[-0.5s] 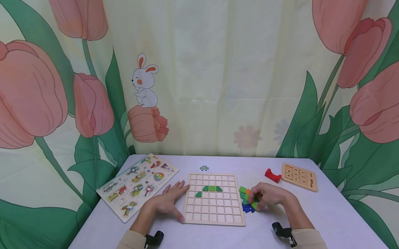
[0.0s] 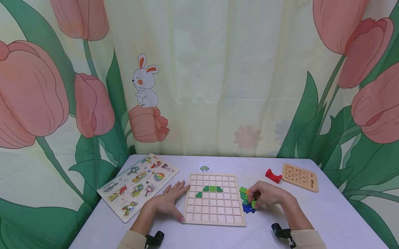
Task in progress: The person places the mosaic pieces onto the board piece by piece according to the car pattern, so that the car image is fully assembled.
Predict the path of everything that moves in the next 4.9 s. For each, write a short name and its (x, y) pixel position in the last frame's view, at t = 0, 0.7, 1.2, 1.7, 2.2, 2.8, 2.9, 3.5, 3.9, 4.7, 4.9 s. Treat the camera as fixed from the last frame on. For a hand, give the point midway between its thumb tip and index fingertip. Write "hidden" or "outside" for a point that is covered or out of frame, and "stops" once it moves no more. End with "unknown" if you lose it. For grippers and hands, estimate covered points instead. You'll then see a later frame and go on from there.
light green square tile: (254, 204) (245, 194) (235, 189) (226, 184) (215, 185) (207, 190) (207, 190) (205, 194) stops
right hand: (254, 207) (246, 194) (236, 189) (228, 183) (217, 184) (208, 189) (207, 190) (206, 194) stops

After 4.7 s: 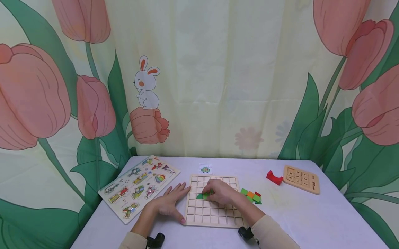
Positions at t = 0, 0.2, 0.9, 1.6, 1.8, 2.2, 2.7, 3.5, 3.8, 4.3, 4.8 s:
right hand: (206, 199) (206, 198) (220, 187) (243, 181) (246, 185) (249, 191) stops

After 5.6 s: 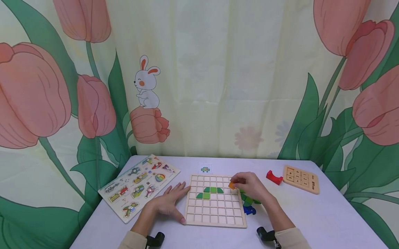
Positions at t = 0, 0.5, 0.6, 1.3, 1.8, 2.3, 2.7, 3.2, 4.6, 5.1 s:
orange square tile: (232, 185) (225, 187) (222, 187) (214, 190) (214, 194) stops
right hand: (234, 184) (227, 187) (224, 188) (216, 190) (214, 193) (214, 195) (214, 196) (214, 197) (225, 188) (241, 182)

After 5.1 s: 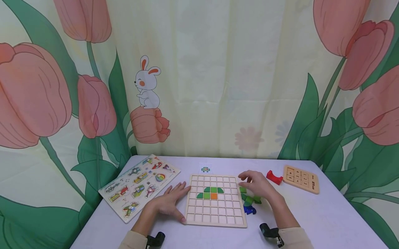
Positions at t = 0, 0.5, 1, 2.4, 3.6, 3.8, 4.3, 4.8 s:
small red tile: (258, 194) (258, 194) (258, 194) (255, 192) (251, 189) (251, 189) (252, 187) (244, 182)
right hand: (241, 182) (250, 186) (257, 189) (258, 194) (253, 192) (253, 192) (252, 191) (243, 183)

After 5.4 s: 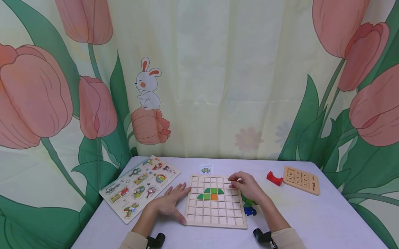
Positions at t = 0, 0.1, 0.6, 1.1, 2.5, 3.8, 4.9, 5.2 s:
small red tile: (233, 182) (231, 182) (227, 184) (223, 189) (221, 197) stops
right hand: (232, 182) (231, 182) (227, 185) (223, 190) (221, 197) (227, 186) (242, 191) (244, 195)

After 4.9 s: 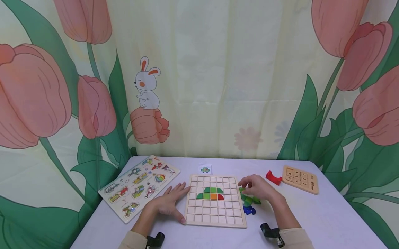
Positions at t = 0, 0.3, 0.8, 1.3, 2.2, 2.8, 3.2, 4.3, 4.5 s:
dark green tile: (243, 196) (243, 196) (243, 196) (243, 196) (242, 195) (239, 190) (237, 184) (231, 184) (230, 184)
right hand: (242, 190) (243, 195) (244, 198) (243, 198) (243, 198) (240, 191) (236, 185) (231, 185) (230, 185)

